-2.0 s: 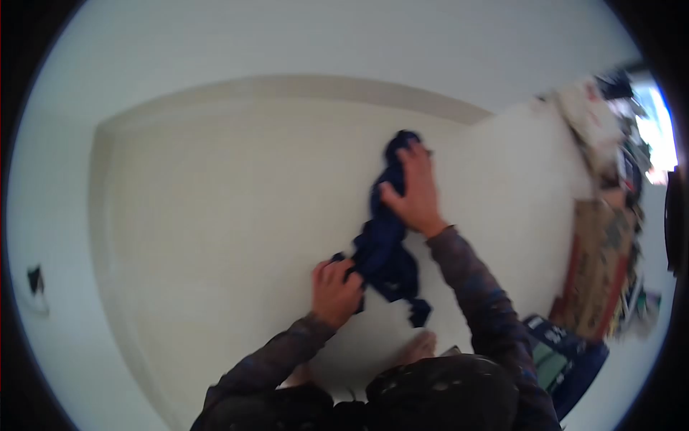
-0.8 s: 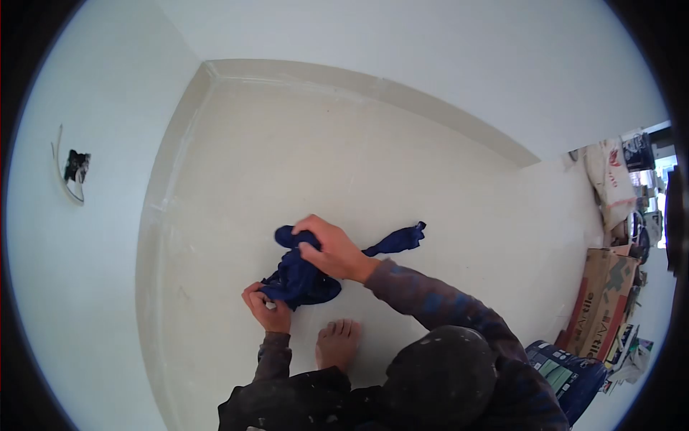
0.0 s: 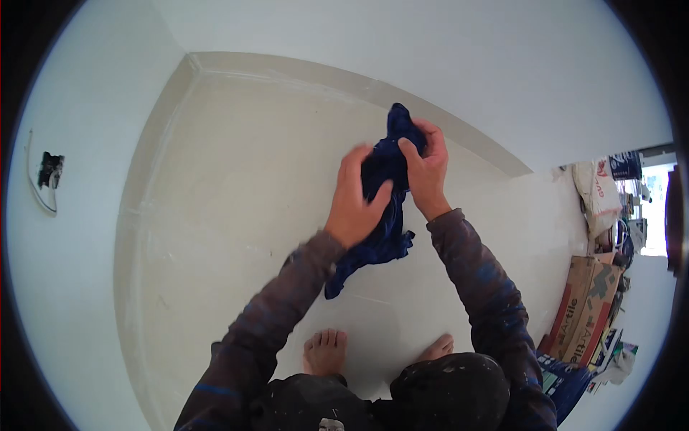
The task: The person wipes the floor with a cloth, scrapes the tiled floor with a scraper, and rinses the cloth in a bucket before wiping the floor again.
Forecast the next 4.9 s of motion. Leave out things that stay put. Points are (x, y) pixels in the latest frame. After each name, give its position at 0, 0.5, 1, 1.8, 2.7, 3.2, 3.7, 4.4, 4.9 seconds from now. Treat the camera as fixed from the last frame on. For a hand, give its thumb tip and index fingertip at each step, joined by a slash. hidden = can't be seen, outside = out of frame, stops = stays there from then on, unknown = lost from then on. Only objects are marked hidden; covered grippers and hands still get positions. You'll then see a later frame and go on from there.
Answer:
dark blue cloth: (385, 199) (370, 165) (400, 146) (408, 150) (406, 152) (411, 182) (449, 199) (427, 212) (384, 171)
left hand: (383, 178)/(371, 152) (345, 91)/(330, 91) (384, 93)/(368, 85) (396, 96)/(384, 88) (388, 98)/(369, 97) (485, 153)/(480, 139) (452, 201)/(461, 178) (374, 272)/(399, 246) (361, 234)/(379, 214)
right hand: (404, 138)/(411, 121) (449, 166)/(448, 152) (449, 166)/(448, 152) (449, 164)/(448, 152) (452, 164)/(451, 155) (472, 162)/(478, 160) (480, 196)/(480, 189) (469, 240)/(480, 220) (426, 160)/(420, 135)

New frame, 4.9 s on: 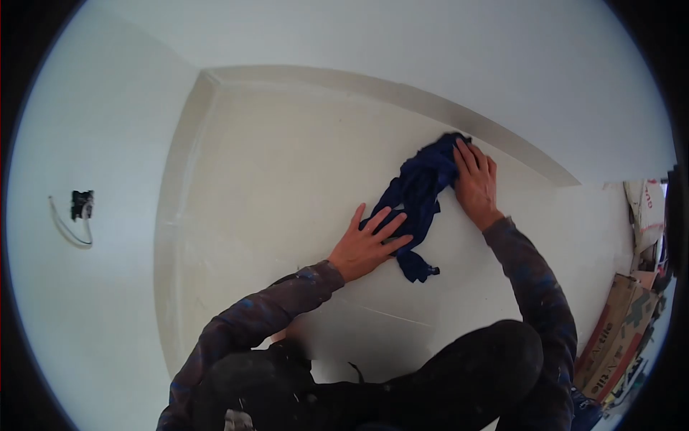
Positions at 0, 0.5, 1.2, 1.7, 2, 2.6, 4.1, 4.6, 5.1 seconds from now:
dark blue cloth: (418, 192) (370, 168) (274, 146) (278, 172) (318, 168) (324, 178) (341, 164) (333, 158) (360, 165)
left hand: (391, 258)/(410, 239) (363, 227)/(381, 209) (301, 184)/(297, 158) (293, 232)/(285, 223) (309, 204)/(305, 193) (314, 177)/(316, 182) (316, 159)/(312, 151) (319, 102)/(298, 96) (403, 148)/(391, 123)
right hand: (464, 177)/(457, 150) (395, 138)/(381, 116) (272, 106)/(272, 98) (301, 150)/(299, 142) (355, 165)/(356, 165) (343, 181)/(351, 175) (357, 233)/(350, 217) (358, 223)/(353, 204) (393, 200)/(386, 185)

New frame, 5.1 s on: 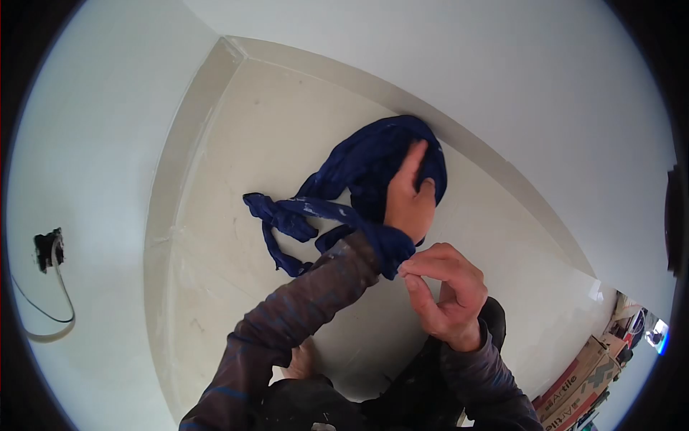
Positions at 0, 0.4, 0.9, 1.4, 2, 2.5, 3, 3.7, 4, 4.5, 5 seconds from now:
dark blue cloth: (366, 183) (355, 172) (354, 177) (349, 176) (305, 193) (280, 157) (277, 196) (242, 239) (230, 274) (347, 263) (321, 330)
left hand: (427, 174)/(419, 137) (317, 81)/(286, 69) (419, 164)/(405, 124) (352, 112)/(322, 83) (342, 173)/(333, 133) (283, 206)/(284, 173) (231, 266)/(240, 240) (266, 353)/(274, 350) (214, 286)/(185, 260) (323, 306)/(320, 284) (289, 334)/(297, 330)
right hand: (407, 276)/(406, 264) (420, 279)/(420, 268) (427, 240)/(424, 227) (443, 230)/(442, 216) (374, 195)/(387, 159) (265, 102)/(269, 72) (218, 205)/(203, 196) (255, 209)/(289, 173) (211, 248)/(214, 217) (393, 221)/(416, 191) (349, 342)/(365, 337)

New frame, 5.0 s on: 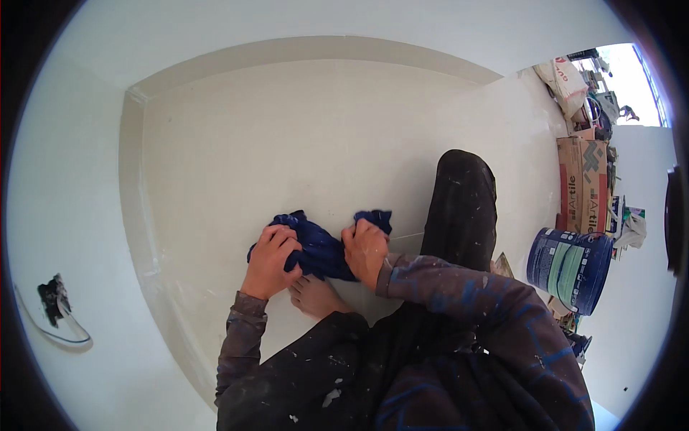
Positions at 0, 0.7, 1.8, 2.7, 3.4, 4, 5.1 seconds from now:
dark blue cloth: (318, 246) (312, 251) (339, 268) (331, 265) (331, 255) (338, 256) (311, 264)
wide metal scraper with wooden handle: (502, 266) (502, 266) (532, 214) (318, 167) (513, 213) (492, 251) hidden
left hand: (294, 263)/(296, 249) (369, 284)/(380, 252) (313, 241)/(306, 232) (299, 248)/(291, 240) (279, 209)/(267, 203) (271, 202)/(269, 191) (284, 283)/(274, 261)
right hand: (350, 247)/(358, 232) (489, 269)/(489, 265) (532, 227)/(527, 208) (319, 183)/(303, 179) (516, 227)/(504, 202) (492, 274)/(496, 248) (367, 248)/(352, 242)

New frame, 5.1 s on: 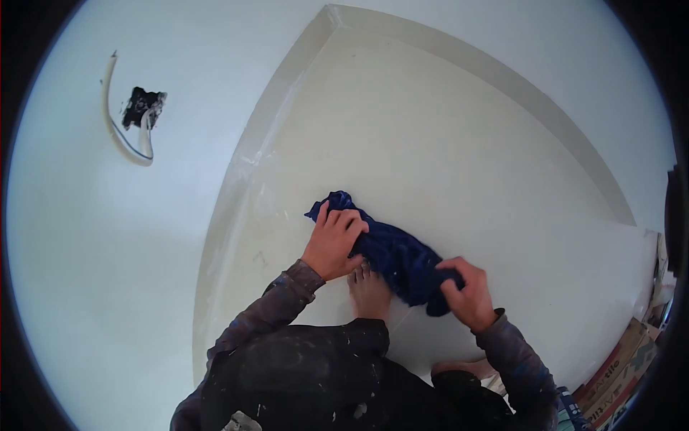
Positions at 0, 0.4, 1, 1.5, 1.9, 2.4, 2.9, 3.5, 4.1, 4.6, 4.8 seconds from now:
dark blue cloth: (393, 256) (376, 178) (333, 79) (317, 110) (344, 84) (345, 96) (342, 94) (336, 97) (354, 56) stops
wide metal scraper with wooden handle: hidden hidden hidden hidden hidden hidden hidden hidden (569, 331) (601, 273) (598, 201)
left hand: (356, 253)/(365, 229) (343, 235)/(337, 206) (348, 147)/(338, 118) (315, 199)/(303, 177) (346, 107)/(330, 88) (338, 107)/(326, 91) (332, 101)/(323, 96) (332, 98)/(322, 98) (348, 32)/(339, 29) (372, 36)/(366, 33) (393, 44)/(391, 40)
right hand: (447, 280)/(441, 266) (414, 184)/(429, 156) (328, 74)/(343, 43) (327, 140)/(324, 110) (522, 408)/(548, 379) (505, 368)/(541, 349) (513, 369)/(532, 367) (518, 377)/(525, 373) (569, 346)/(581, 343) (602, 289)/(616, 283) (604, 222)/(612, 209)

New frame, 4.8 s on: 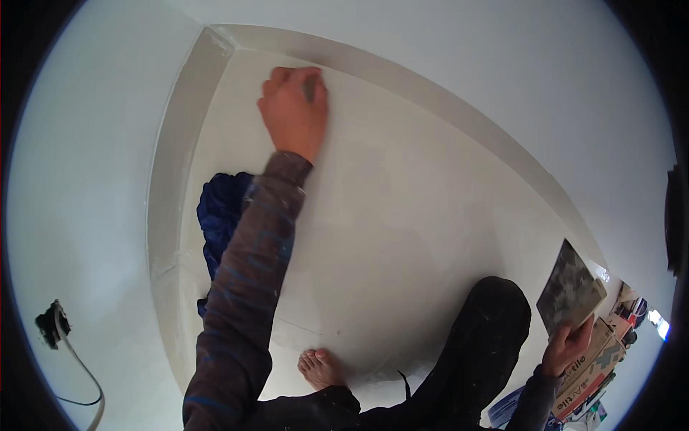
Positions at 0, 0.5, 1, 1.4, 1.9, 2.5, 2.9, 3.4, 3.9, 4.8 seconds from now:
wide metal scraper with wooden handle: (571, 291) (521, 245) (511, 246) (511, 244) (510, 242) (505, 244) (500, 242) (464, 234) (305, 114) (275, 130)
left hand: (314, 81)/(311, 73) (296, 85)/(279, 75) (356, 106)/(345, 87) (373, 115)/(372, 88) (385, 117)/(380, 90) (373, 119)/(366, 93) (383, 127)/(377, 96) (289, 130)/(303, 127) (195, 194)/(200, 191) (182, 214)/(185, 210)
right hand: (569, 321)/(583, 300) (523, 292)/(541, 255) (517, 293)/(533, 252) (516, 291)/(535, 248) (517, 290)/(536, 249) (513, 290)/(531, 248) (509, 290)/(526, 244) (474, 273)/(479, 239) (297, 122)/(296, 113) (263, 144)/(262, 129)

